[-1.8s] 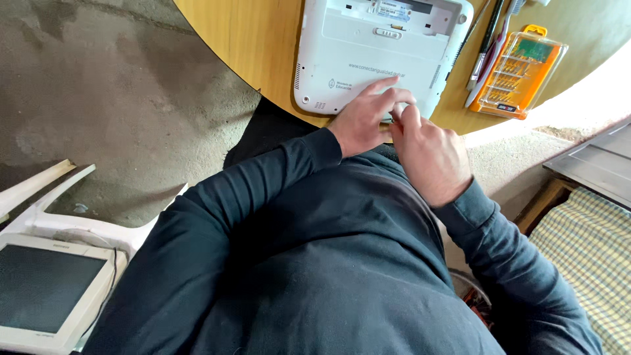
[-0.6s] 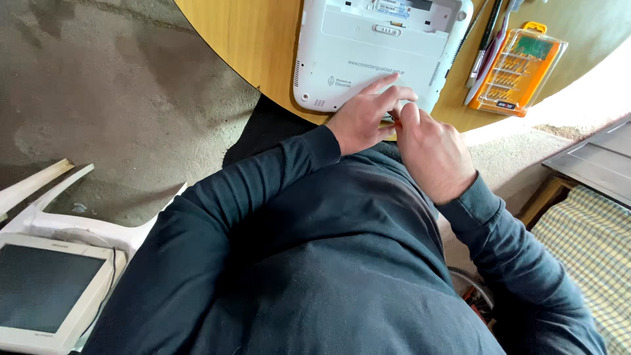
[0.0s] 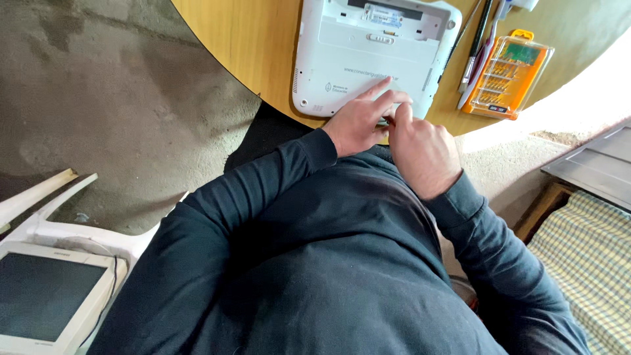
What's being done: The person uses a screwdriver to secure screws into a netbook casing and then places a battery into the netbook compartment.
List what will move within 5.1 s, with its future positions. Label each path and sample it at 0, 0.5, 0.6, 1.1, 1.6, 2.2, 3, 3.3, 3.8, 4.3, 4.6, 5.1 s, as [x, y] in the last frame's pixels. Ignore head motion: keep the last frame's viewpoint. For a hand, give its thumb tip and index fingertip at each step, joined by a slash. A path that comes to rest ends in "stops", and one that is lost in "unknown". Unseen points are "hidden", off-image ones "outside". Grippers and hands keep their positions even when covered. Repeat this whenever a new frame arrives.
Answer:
white netbook: [375, 57] [375, 57] [375, 57] [375, 57] [375, 57] [375, 57] [375, 57] [375, 57] [393, 39] [394, 41] stops
small orange screwdriver: [390, 120] [442, 82] [463, 53] outside outside outside outside outside [393, 96] [383, 96] [383, 96] [390, 99]
left hand: [389, 131]/[410, 99] [398, 128]/[395, 72] [402, 94]/[392, 52] outside outside outside outside outside [330, 92]/[320, 39] [342, 105]/[335, 39] [342, 100]/[335, 39] [339, 99]/[334, 34]
right hand: [396, 127]/[406, 122] [422, 86]/[430, 76] [454, 52]/[457, 43] outside outside outside outside outside [393, 93]/[391, 89] [388, 92]/[386, 87] [386, 94]/[386, 90] [391, 96]/[392, 90]

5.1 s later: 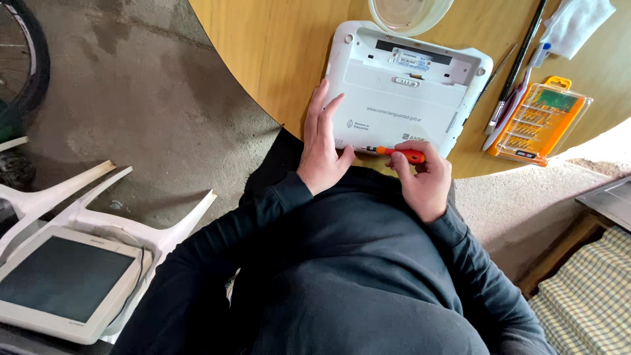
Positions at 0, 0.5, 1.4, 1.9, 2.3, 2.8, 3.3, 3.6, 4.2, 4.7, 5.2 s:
white netbook: [404, 93] [404, 94] [398, 97] [394, 98] [387, 98] [388, 99] stops
small orange screwdriver: [394, 154] [387, 159] [369, 167] [358, 163] [351, 164] hidden hidden hidden hidden hidden hidden
left hand: [347, 146]/[342, 95] [343, 148]/[340, 98] [352, 151]/[356, 120] [369, 158]/[364, 129] [367, 155]/[358, 125] [361, 159]/[355, 128] [357, 156]/[355, 128] [359, 159]/[359, 127] [356, 157]/[357, 129] [356, 158]/[358, 129] [355, 153]/[352, 129]
right hand: [395, 151]/[397, 146] [386, 159]/[390, 152] [366, 169]/[368, 163] [355, 164]/[367, 164] [352, 161]/[367, 172] [348, 167]/[355, 167] [348, 164]/[358, 170] [352, 167]/[356, 167] [350, 162]/[354, 161] [352, 162]/[354, 170] [348, 158]/[357, 163]

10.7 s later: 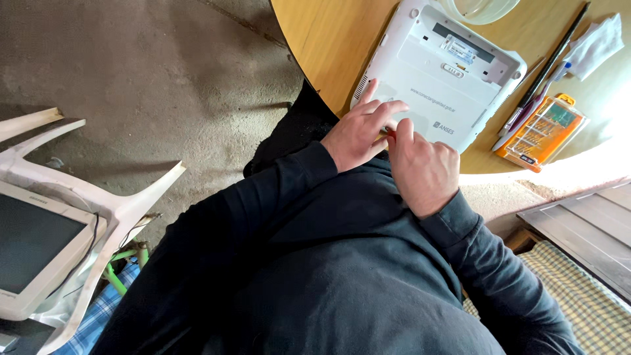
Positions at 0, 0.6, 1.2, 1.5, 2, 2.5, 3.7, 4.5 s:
white netbook: [441, 79] [452, 78] [468, 76] [458, 75] [458, 78] [456, 85] [417, 95] [462, 140]
small orange screwdriver: [390, 133] [413, 141] [500, 158] [530, 100] stops
left hand: [391, 135]/[408, 105] [393, 135]/[409, 97] [387, 108]/[390, 69] [383, 104]/[373, 67] [396, 60]/[376, 36] [407, 73]/[401, 68] [386, 98]/[369, 77] [462, 186]/[469, 126]
right hand: [397, 136]/[407, 143] [413, 145]/[427, 150] [495, 168]/[505, 170] [513, 140]/[527, 137] [469, 150]/[485, 140] [473, 153]/[483, 142] [490, 117]/[498, 101] [537, 85]/[495, 70]

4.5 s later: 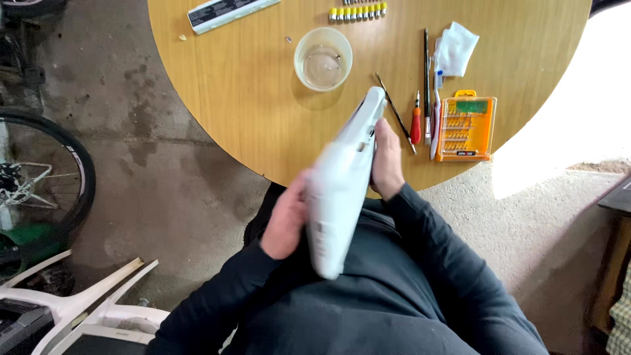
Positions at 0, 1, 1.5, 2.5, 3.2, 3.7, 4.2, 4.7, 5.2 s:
white netbook: [342, 182] [342, 157] [336, 170] [333, 150] stops
long white netbook battery: [233, 11] [233, 11] [233, 11] [290, 147] [330, 143] [333, 131] [331, 129] [329, 164] [336, 153]
left hand: [309, 222]/[324, 174] [288, 147]/[267, 133] [250, 66]/[242, 59] [267, 148]/[265, 123] [300, 157]/[280, 133] [302, 149]/[289, 120] [295, 136]/[287, 123] [308, 133]/[292, 106] [318, 168]/[313, 148]
right hand: [384, 119]/[355, 122] [365, 154]/[399, 128] [268, 150]/[266, 129] [330, 165]/[324, 145] [358, 157]/[371, 127] [365, 147]/[379, 117] [366, 138]/[374, 117] [341, 189]/[339, 151] [376, 143]/[386, 126]

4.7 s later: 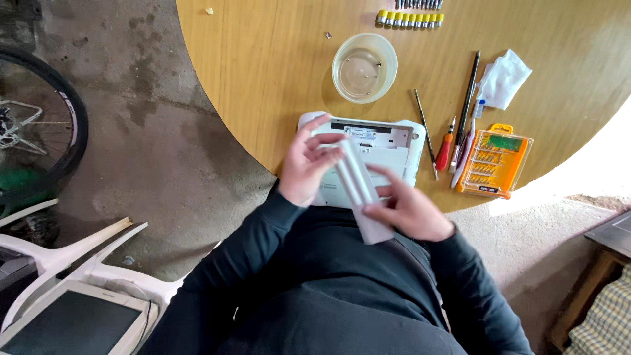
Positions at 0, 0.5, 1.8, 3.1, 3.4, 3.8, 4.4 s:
long white netbook battery: [360, 189] [365, 174] [359, 131] [362, 130] stops
left hand: [343, 152]/[327, 117] [343, 184]/[341, 162] [342, 145]/[322, 132] [335, 146]/[313, 140] [321, 144]/[306, 144] [317, 142]/[301, 139] [337, 140]/[329, 108]
right hand: [364, 212]/[368, 170] [407, 168]/[421, 152] [388, 150]/[399, 125] [396, 152]/[412, 139] [406, 151]/[416, 137] [407, 148]/[415, 136] [396, 139]/[402, 118]

